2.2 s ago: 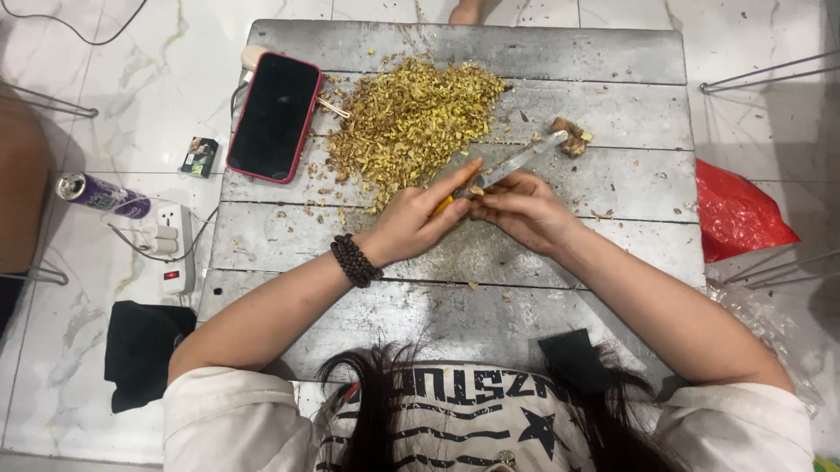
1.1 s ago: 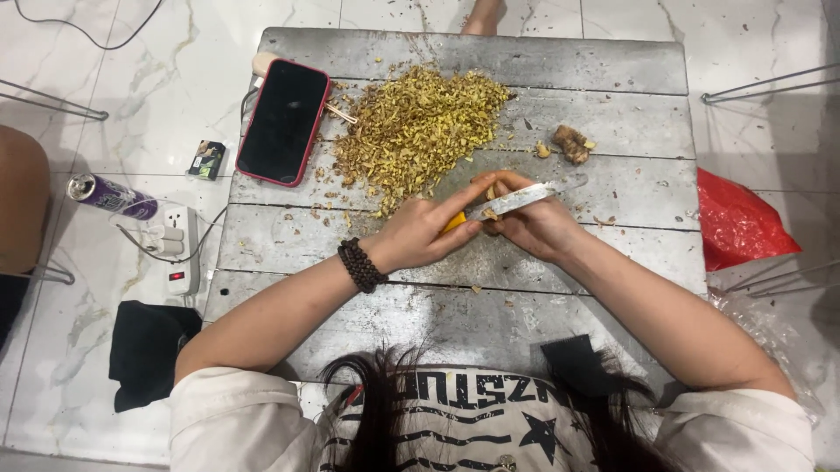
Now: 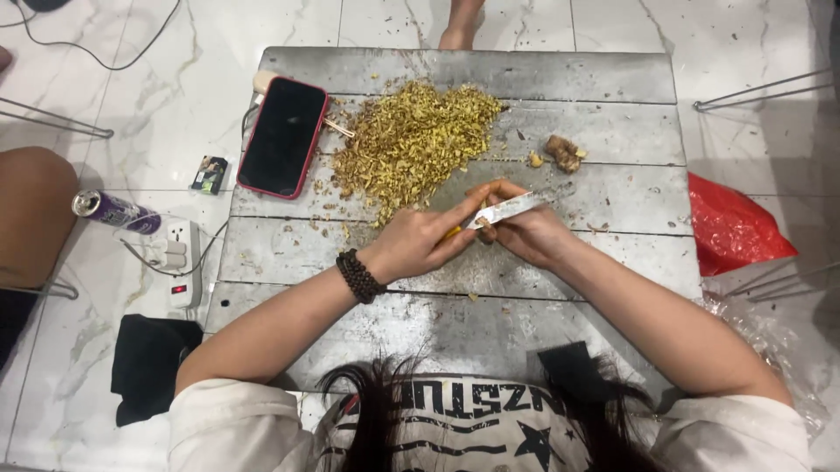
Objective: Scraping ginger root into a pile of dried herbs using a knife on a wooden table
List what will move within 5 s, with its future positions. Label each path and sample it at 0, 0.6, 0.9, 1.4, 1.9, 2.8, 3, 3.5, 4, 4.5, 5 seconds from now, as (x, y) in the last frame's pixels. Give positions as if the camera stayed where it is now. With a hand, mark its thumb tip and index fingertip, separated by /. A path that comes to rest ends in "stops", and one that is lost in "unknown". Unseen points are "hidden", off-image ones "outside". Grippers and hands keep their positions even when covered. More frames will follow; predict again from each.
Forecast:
right hand: (489, 211)/(478, 193) (488, 196)/(480, 197) (490, 198)/(480, 198) (488, 193)/(479, 191) (489, 198)/(487, 191) (490, 198)/(491, 194) (488, 200)/(489, 195) (489, 196)/(491, 191) (488, 196)/(491, 191) (490, 196)/(491, 192) (485, 207)/(487, 192)

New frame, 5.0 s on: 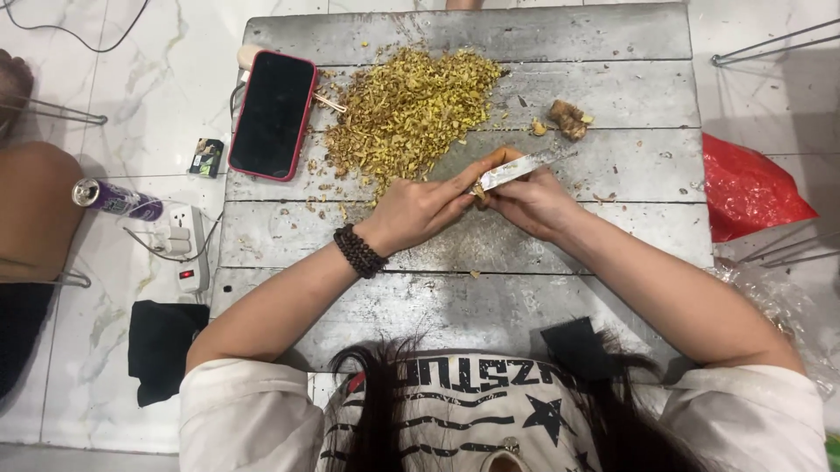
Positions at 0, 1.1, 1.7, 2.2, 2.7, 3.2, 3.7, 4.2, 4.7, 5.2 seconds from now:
yellow-handled knife: (501, 174) (494, 176) (495, 176) (484, 154) (493, 180) (497, 180) (495, 169) (493, 179) (490, 171) (490, 160)
left hand: (466, 205)/(487, 168) (466, 202)/(483, 157) (466, 198)/(486, 159) (453, 188)/(463, 140) (466, 201)/(483, 154) (468, 202)/(485, 156) (465, 193)/(483, 156) (466, 201)/(482, 152) (464, 195)/(486, 157) (453, 190)/(470, 148)

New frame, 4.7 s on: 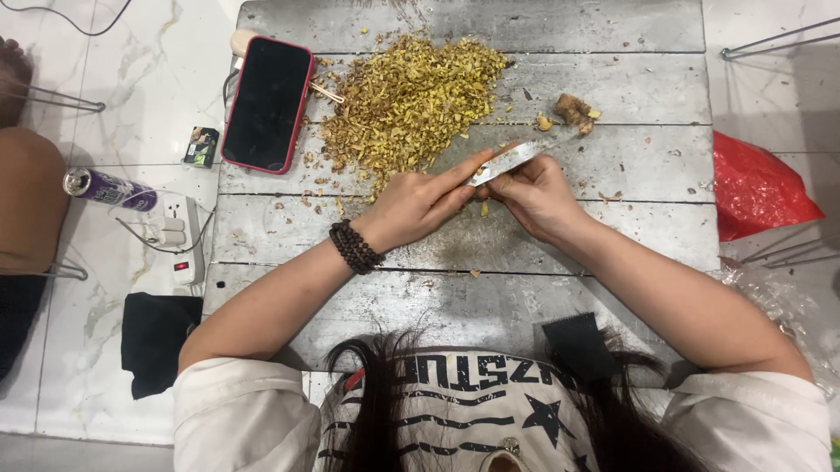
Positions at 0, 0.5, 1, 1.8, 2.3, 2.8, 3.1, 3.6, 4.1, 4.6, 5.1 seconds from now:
left hand: (466, 193)/(489, 154) (455, 187)/(473, 143) (462, 191)/(481, 150) (463, 186)/(482, 146) (465, 196)/(483, 151) (460, 189)/(481, 150) (459, 192)/(477, 151) (461, 194)/(483, 154) stops

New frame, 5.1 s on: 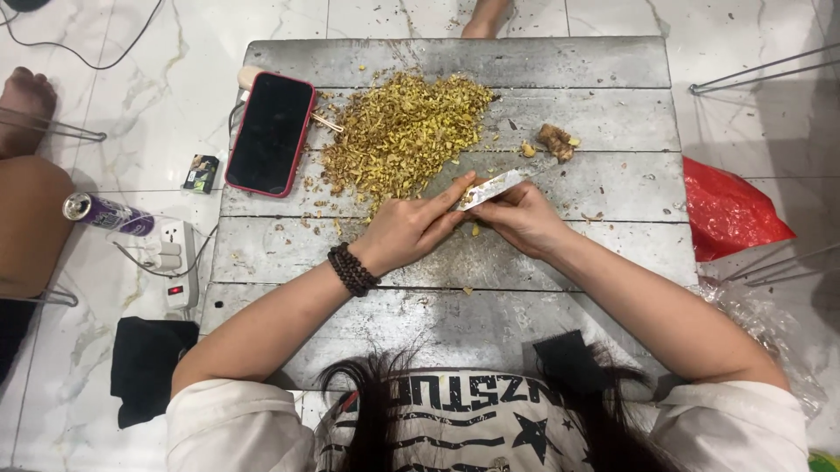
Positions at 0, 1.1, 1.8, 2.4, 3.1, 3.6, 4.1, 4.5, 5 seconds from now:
right hand: (474, 214)/(471, 190) (474, 203)/(467, 188) (478, 200)/(467, 197) (475, 206)/(469, 195) (483, 194)/(474, 178) (476, 205)/(472, 189) stops

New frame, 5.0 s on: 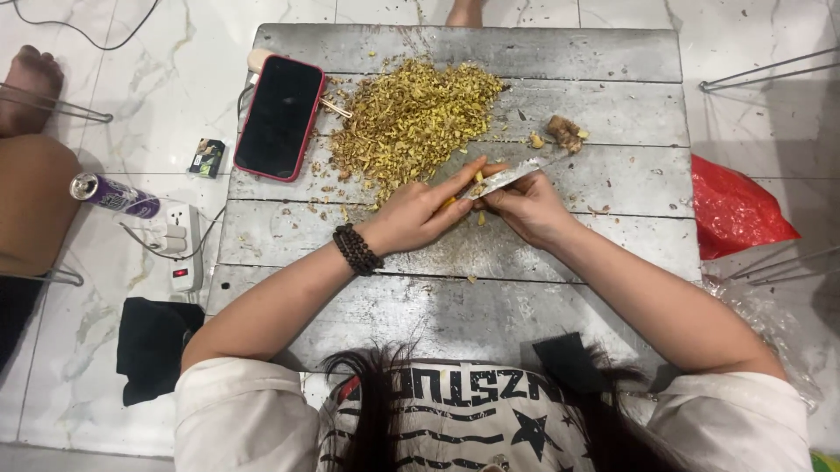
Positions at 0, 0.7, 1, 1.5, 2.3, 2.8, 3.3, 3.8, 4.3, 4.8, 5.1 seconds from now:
yellow-handled knife: (491, 184) (498, 171) (488, 163) (495, 169) (490, 166) (494, 185) (493, 184) (490, 171) (492, 175) stops

